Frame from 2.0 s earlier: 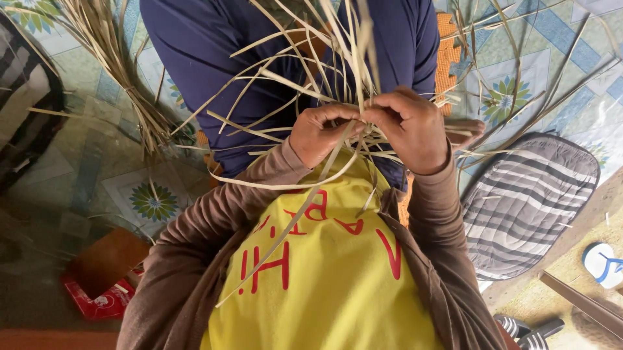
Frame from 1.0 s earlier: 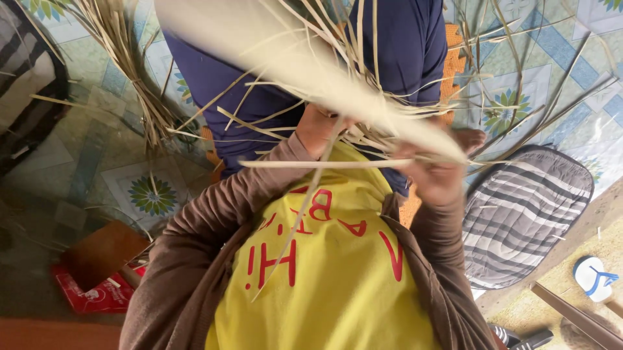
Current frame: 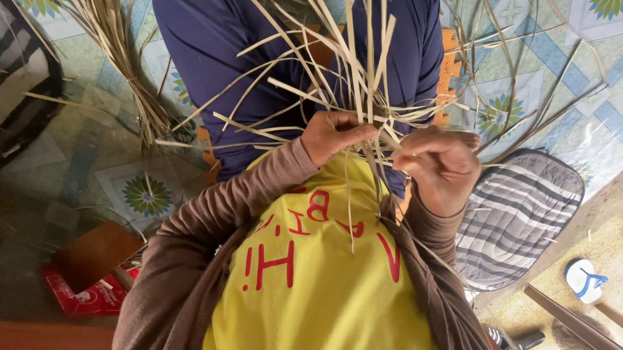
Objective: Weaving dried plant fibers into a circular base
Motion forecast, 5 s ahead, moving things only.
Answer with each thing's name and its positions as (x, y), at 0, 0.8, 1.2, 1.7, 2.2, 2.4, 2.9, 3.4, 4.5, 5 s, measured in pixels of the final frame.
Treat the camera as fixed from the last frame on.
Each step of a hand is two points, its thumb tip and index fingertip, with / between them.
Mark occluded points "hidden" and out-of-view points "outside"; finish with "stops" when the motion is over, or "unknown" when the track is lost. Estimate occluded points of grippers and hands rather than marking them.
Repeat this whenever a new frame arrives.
partly woven dried fiber base: (376, 124) (360, 126) (368, 127) (369, 129) (369, 129) (369, 130) (372, 129) (372, 126) (369, 132) (367, 122)
left hand: (376, 131)/(367, 137) (348, 132)/(345, 128) (363, 123)/(353, 122) (365, 124)/(359, 124) (367, 127)/(359, 127) (366, 128)/(363, 131) (366, 132)/(369, 128) (363, 128)/(369, 122) (357, 136)/(358, 135) (351, 125)/(354, 121)
right hand: (389, 158)/(402, 146) (359, 141)/(371, 116) (366, 138)/(374, 115) (377, 136)/(372, 132) (369, 125)/(376, 122) (374, 128)/(375, 128) (377, 132)/(374, 126) (374, 122)/(379, 122) (378, 115)/(386, 111) (458, 95)/(530, 60)

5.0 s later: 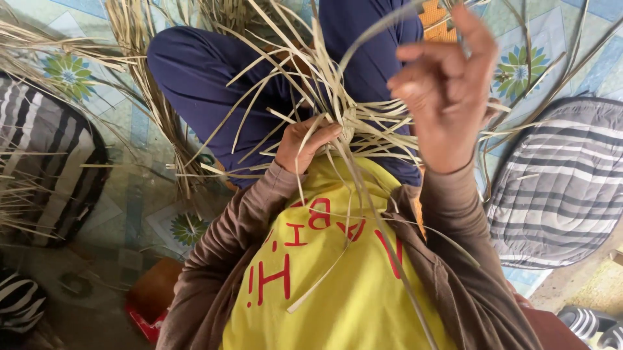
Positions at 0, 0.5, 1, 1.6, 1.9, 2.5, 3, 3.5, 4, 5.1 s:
partly woven dried fiber base: (349, 124) (346, 118) (345, 109) (347, 104) (343, 118) (350, 118) (351, 118) (344, 115) (339, 116) (347, 114)
left hand: (333, 131)/(337, 126) (340, 122)/(337, 127) (339, 111)/(343, 115) (142, 53)/(175, 27) (325, 115)/(314, 110) (343, 120)/(336, 123) (348, 126)/(348, 116) (341, 121)/(340, 116) (337, 118)/(342, 116) (349, 121)/(350, 117)
right hand: (397, 80)/(452, 30) (339, 139)/(355, 118) (346, 134)/(341, 117) (346, 134)/(337, 119) (346, 133)/(356, 119) (350, 135)/(364, 125) (351, 134)/(360, 128) (352, 126)/(340, 129) (339, 112)/(337, 112) (339, 97)/(351, 97)

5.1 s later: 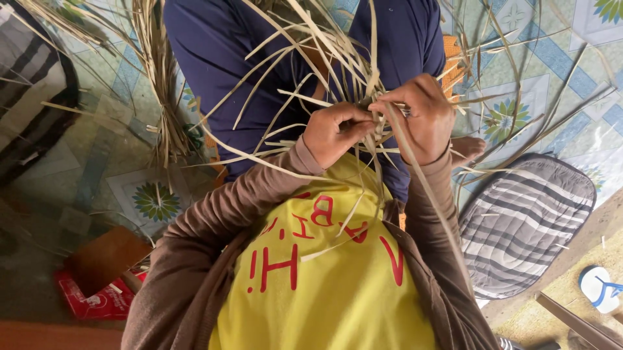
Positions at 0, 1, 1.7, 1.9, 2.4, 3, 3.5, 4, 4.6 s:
left hand: (371, 124)/(372, 120) (363, 120)/(366, 117) (368, 129)/(364, 121) (361, 127)/(364, 116) (372, 121)/(371, 117) (354, 130)/(357, 121) (361, 109)/(358, 110) (365, 122)/(367, 122) (366, 124)/(373, 123)
right hand: (373, 99)/(385, 101) (371, 133)/(382, 132) (371, 131)/(373, 121) (371, 138)/(370, 139) (357, 148)/(382, 116) (379, 134)/(370, 111) (376, 130)/(373, 124) (371, 117)/(373, 117) (371, 107)/(372, 109)

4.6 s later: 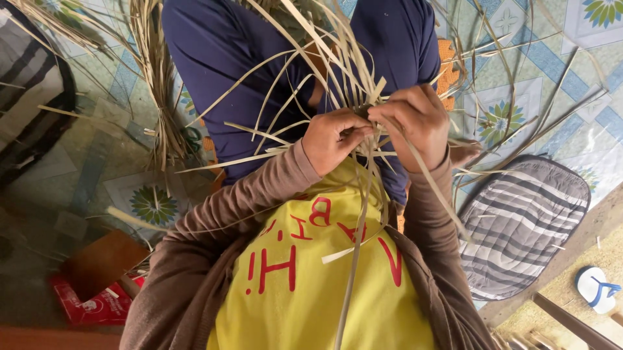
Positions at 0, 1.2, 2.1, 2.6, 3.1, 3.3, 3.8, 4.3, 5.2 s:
partly woven dried fiber base: (372, 121) (375, 118) (370, 115) (370, 118) (362, 122) (354, 124) (362, 127) (353, 106) (374, 89)
left hand: (365, 126)/(372, 125) (369, 122)/(371, 116) (362, 117)/(370, 112) (361, 118)/(368, 118) (352, 119)/(357, 124) (339, 130)/(342, 133) (350, 144)/(353, 143) (333, 105)/(338, 109) (321, 193)/(347, 166)
right hand: (370, 108)/(371, 111) (382, 135)/(395, 134) (371, 109)/(380, 105) (375, 132)/(373, 127) (400, 160)/(380, 156) (449, 168)/(424, 164) (406, 179)/(431, 109) (384, 152)/(382, 70) (374, 123)/(394, 89)

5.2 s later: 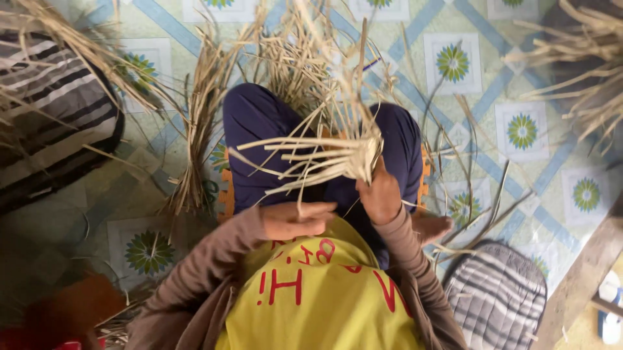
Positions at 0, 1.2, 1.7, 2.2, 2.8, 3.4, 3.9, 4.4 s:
partly woven dried fiber base: (360, 156) (471, 50) (440, 55) (393, 71) outside (297, 134) (292, 138) (306, 145)
left hand: (318, 215)/(337, 206) (227, 202)/(222, 183) (205, 197)/(204, 189) (190, 157)/(205, 148) (154, 218)/(164, 173) (255, 130)/(259, 60) (204, 85)/(223, 66) (233, 103)/(254, 100)
right hand: (360, 179)/(374, 157) (439, 84)/(438, 70) (421, 89)/(437, 74) (400, 97)/(418, 62) (390, 29)/outside (332, 116)/(316, 87) (334, 126)/(320, 100) (349, 143)/(337, 126)

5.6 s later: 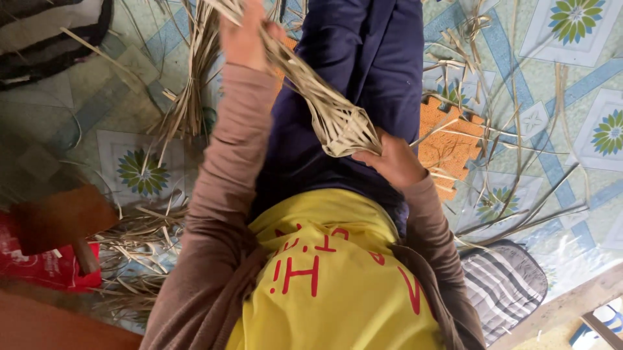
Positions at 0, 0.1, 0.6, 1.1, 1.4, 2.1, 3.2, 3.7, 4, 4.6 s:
partly woven dried fiber base: (346, 128) (353, 125) (355, 120) (354, 121) (356, 120) (350, 124) (345, 121) (347, 123) (346, 121) (348, 117)
left hand: (252, 3)/(247, 0) outside (327, 125)/(332, 121) (334, 127)/(338, 124) (342, 134)/(343, 132) (346, 137)/(343, 136) (344, 133)/(343, 127) (351, 129)/(341, 138) (349, 128)/(339, 141) (348, 123)/(343, 136)
right hand: (357, 157)/(366, 142) (360, 155)/(363, 144) (357, 148)/(360, 129) (371, 155)/(393, 96) (372, 124)/(373, 116) (354, 136)/(363, 114) (355, 119)/(347, 113) (356, 127)/(358, 118) (344, 133)/(361, 125) (260, 231)/(251, 227)

